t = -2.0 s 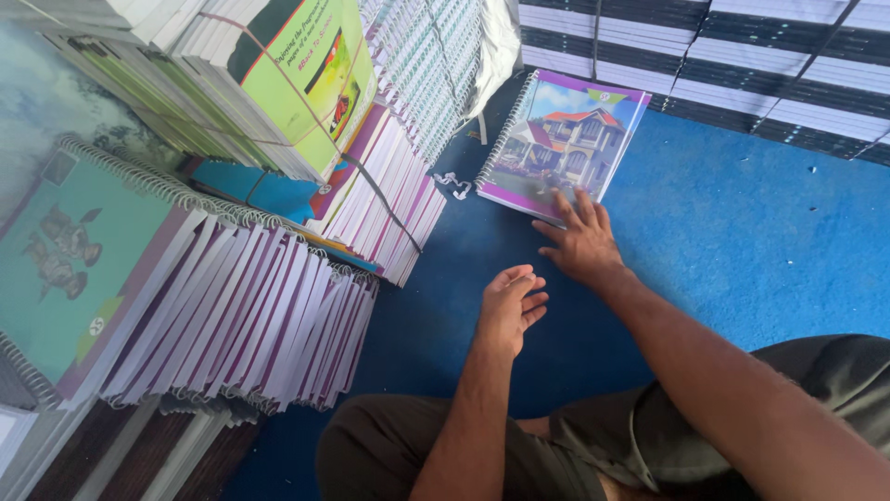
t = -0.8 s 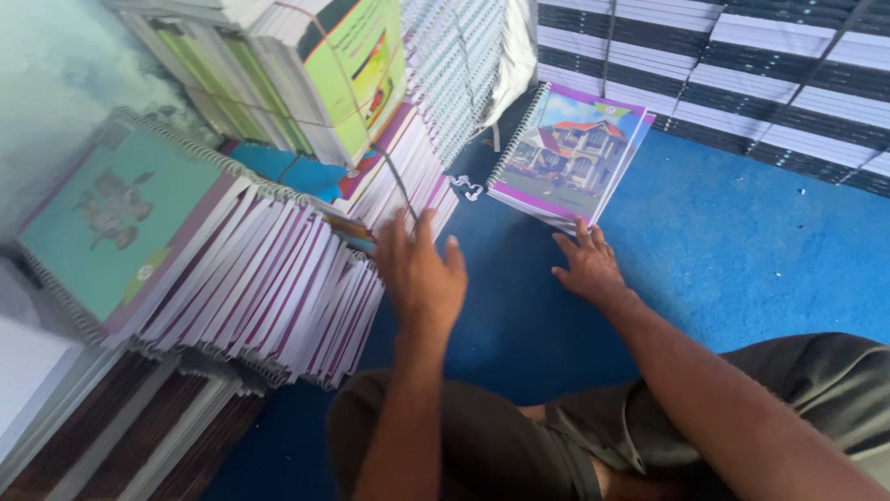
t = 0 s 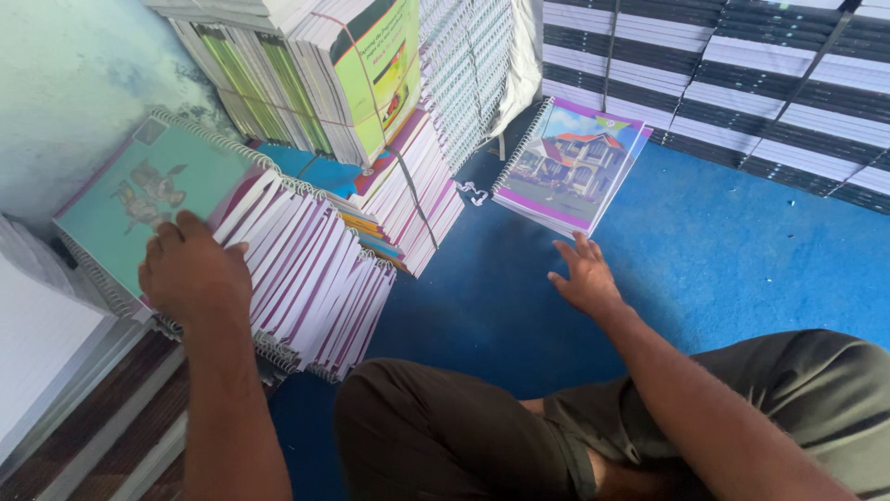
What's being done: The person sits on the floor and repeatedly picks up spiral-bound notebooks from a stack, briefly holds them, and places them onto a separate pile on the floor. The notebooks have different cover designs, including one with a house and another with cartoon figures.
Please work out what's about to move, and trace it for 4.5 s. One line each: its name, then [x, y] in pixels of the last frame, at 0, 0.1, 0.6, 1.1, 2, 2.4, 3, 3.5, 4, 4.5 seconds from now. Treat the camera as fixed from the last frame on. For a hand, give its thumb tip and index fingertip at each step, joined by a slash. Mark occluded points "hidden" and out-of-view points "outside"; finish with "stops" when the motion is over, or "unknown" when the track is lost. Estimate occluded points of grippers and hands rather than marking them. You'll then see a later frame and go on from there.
teal spiral notebook with cartoon figures: [157, 209] [160, 206] [200, 231] [299, 246] [440, 195] [514, 210] [531, 220] [539, 234] [536, 230] [543, 227]
left hand: [242, 246]/[174, 213] [235, 250]/[186, 222] [273, 277]/[254, 260] [395, 264]/[370, 247] [352, 265]/[343, 260] [461, 274]/[457, 264] [478, 279]/[480, 272] [495, 283]/[489, 272] [517, 278]/[504, 266] [528, 283]/[517, 280]
right hand: [551, 277]/[558, 241] [551, 276]/[558, 242] [534, 275]/[534, 239] [385, 365]/[387, 282] [478, 267]/[479, 250] [551, 243]/[546, 223] [567, 242]/[557, 232] [583, 240]/[564, 226] [561, 245]/[552, 234] [553, 274]/[569, 253]

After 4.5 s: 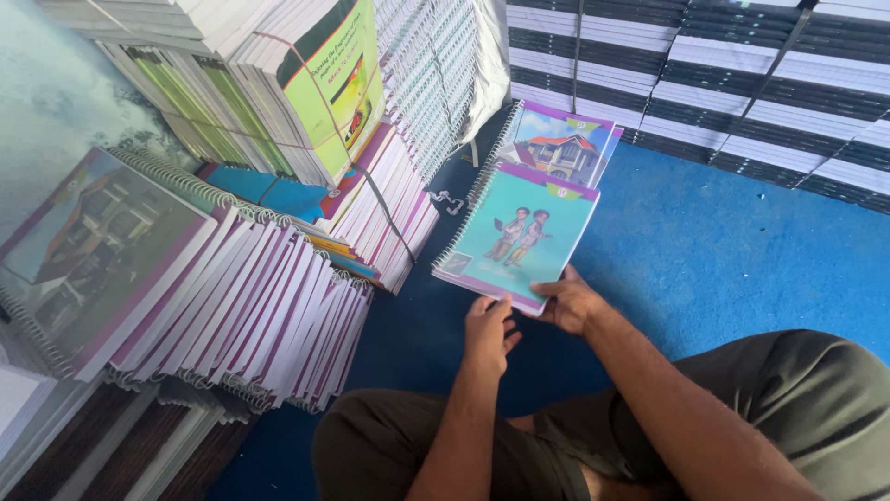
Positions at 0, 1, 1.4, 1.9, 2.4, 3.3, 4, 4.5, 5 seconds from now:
teal spiral notebook with cartoon figures: [519, 237] [543, 194] [545, 198] [545, 193] [550, 171] stops
left hand: [508, 295]/[497, 291] [513, 302]/[502, 298] [516, 302]/[505, 297] [516, 302]/[506, 297] [517, 301]/[507, 297] [520, 300]/[509, 297] [520, 303]/[511, 298] [514, 305]/[492, 285] [275, 267]/[193, 234]
right hand: [532, 284]/[548, 261] [567, 243]/[569, 236] [553, 267]/[553, 270] [553, 256]/[544, 255] [563, 236]/[550, 234] [553, 239]/[543, 237] [556, 234]/[542, 229] [563, 245]/[558, 240] [556, 254]/[554, 253]

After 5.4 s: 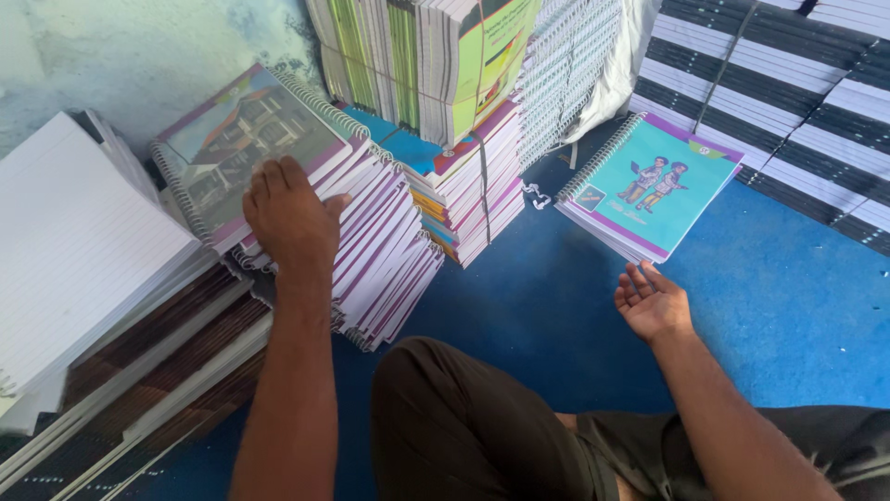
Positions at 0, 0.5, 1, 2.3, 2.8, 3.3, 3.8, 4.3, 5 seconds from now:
spiral notebook with house cover: [250, 153] [269, 174] [286, 200] [380, 260] [429, 266] [467, 250] [494, 236] [513, 221] [547, 207]
left hand: [344, 198]/[284, 156] [324, 214]/[303, 188] [352, 237]/[337, 220] [445, 322]/[446, 280] [505, 345]/[505, 308] [554, 367]/[537, 335] [424, 328]/[370, 288] [474, 333]/[463, 298] [504, 324]/[495, 293]
right hand: [647, 265]/[641, 266] [644, 265]/[640, 265] [643, 264]/[639, 263] [475, 191]/[410, 220] [512, 242]/[468, 230] [552, 248]/[494, 241] [602, 254]/[534, 219] [637, 254]/[574, 214] [652, 240]/[620, 191]

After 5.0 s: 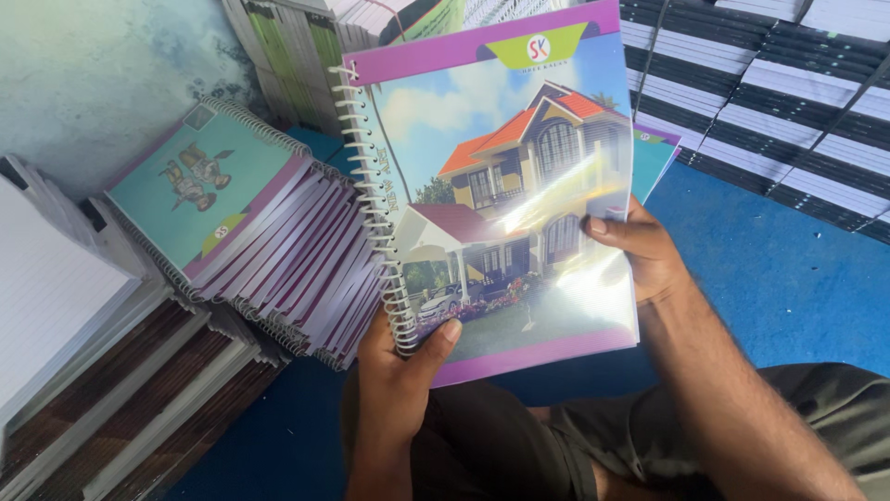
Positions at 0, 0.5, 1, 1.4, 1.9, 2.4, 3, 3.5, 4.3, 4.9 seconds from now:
spiral notebook with house cover: [494, 202] [543, 184] [588, 182] [599, 196] [600, 202] [600, 210] [596, 225] [602, 231] [601, 231] [607, 210]
left hand: [454, 325]/[445, 294] [486, 300]/[478, 265] [519, 272]/[511, 235] [529, 261]/[498, 211] [531, 262]/[502, 214] [531, 271]/[486, 226] [543, 298]/[495, 250] [553, 310]/[510, 257] [555, 307]/[517, 259] [554, 308]/[522, 261]
right hand: [593, 228]/[562, 181] [631, 218]/[610, 165] [657, 215]/[636, 174] [654, 222]/[636, 189] [652, 225]/[637, 194] [650, 227]/[637, 196] [641, 232]/[638, 206] [640, 240]/[641, 219] [627, 244]/[603, 241] [608, 269]/[621, 242]

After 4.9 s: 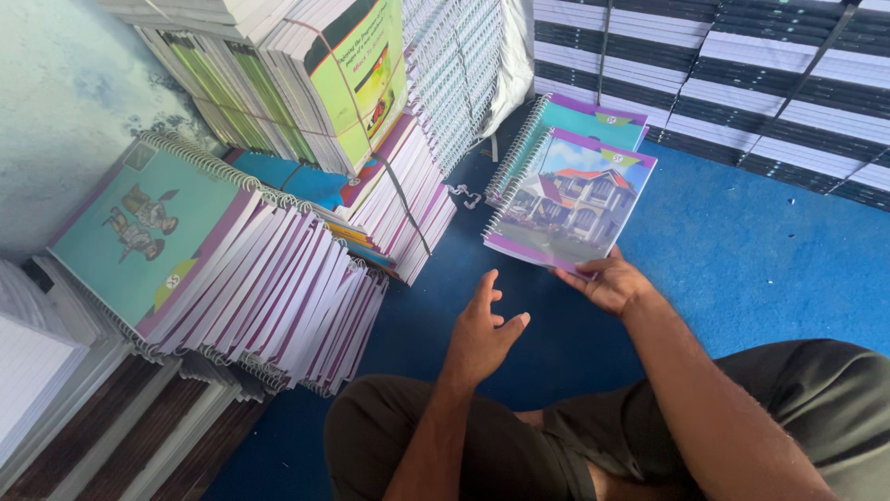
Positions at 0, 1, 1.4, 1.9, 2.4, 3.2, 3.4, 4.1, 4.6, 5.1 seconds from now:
spiral notebook with house cover: [573, 203] [576, 179] [571, 173] [573, 165] [575, 167] [575, 161] [577, 159] [570, 163] stops
left hand: [527, 317]/[490, 270] [532, 324]/[508, 283] [533, 326]/[515, 291] [534, 327]/[518, 291] [537, 327]/[522, 293] [518, 312]/[503, 278] [486, 297]/[470, 264] [388, 263]/[350, 213] [254, 254]/[150, 213] [239, 270]/[171, 247]
right hand: [581, 264]/[591, 233] [589, 247]/[584, 239] [588, 248]/[578, 252] [598, 235]/[591, 239] [595, 238]/[600, 240] [598, 231]/[590, 232] [596, 230]/[590, 230] [592, 220]/[587, 222] [580, 228]/[591, 218] [574, 231]/[581, 219]

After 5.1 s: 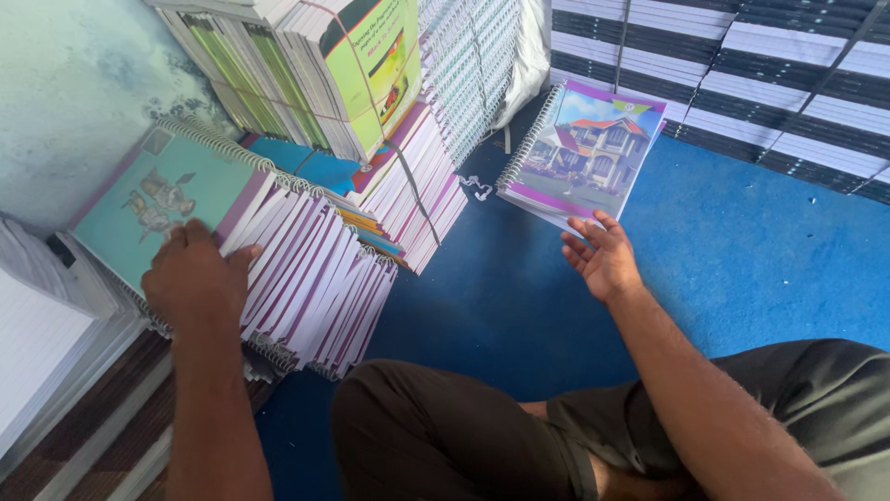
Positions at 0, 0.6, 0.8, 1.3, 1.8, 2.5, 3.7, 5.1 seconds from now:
teal spiral notebook with cartoon figures: [167, 212] [199, 238] [212, 248] [250, 262] [281, 256] [296, 241] [373, 245] [450, 211]
left hand: [258, 252]/[194, 227] [258, 279]/[230, 259] [281, 290]/[262, 274] [337, 308]/[309, 269] [373, 293]/[346, 259] [385, 282]/[336, 238] [282, 316]/[306, 281] [400, 282]/[398, 250]
right hand: [589, 222]/[597, 212] [555, 237]/[570, 216] [524, 261]/[529, 232] [487, 299]/[479, 252] [376, 371]/[378, 263] [332, 367]/[328, 314] [450, 302]/[421, 261] [473, 302]/[464, 273]

